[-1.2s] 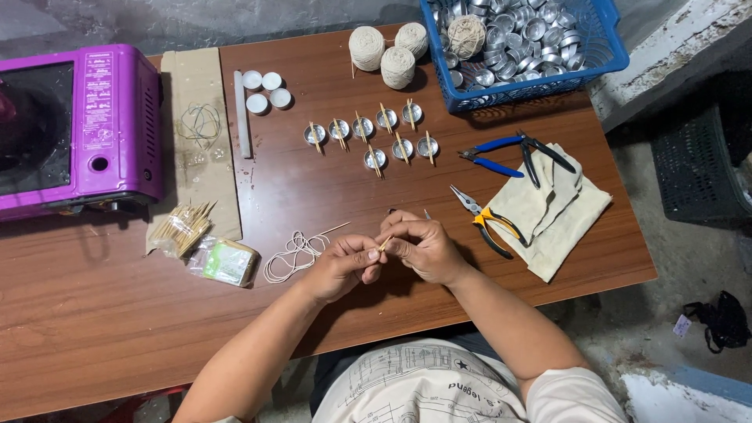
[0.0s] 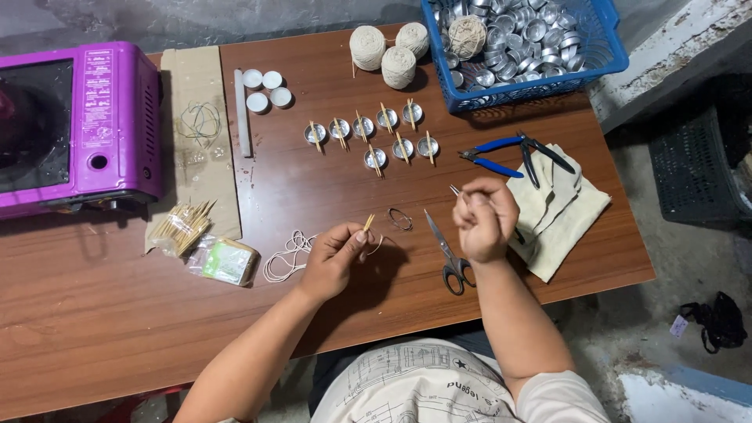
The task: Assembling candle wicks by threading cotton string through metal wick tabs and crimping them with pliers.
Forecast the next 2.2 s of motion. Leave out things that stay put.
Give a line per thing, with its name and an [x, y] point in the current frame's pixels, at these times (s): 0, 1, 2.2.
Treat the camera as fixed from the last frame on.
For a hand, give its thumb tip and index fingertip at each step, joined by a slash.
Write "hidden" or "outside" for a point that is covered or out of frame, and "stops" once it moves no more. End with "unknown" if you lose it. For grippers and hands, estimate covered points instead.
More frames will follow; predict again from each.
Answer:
small coil of thin dark wire: [399, 219] [398, 242] [421, 233]
right hand: [471, 199]/[464, 192] [414, 214]/[420, 219] [413, 206]/[412, 204]

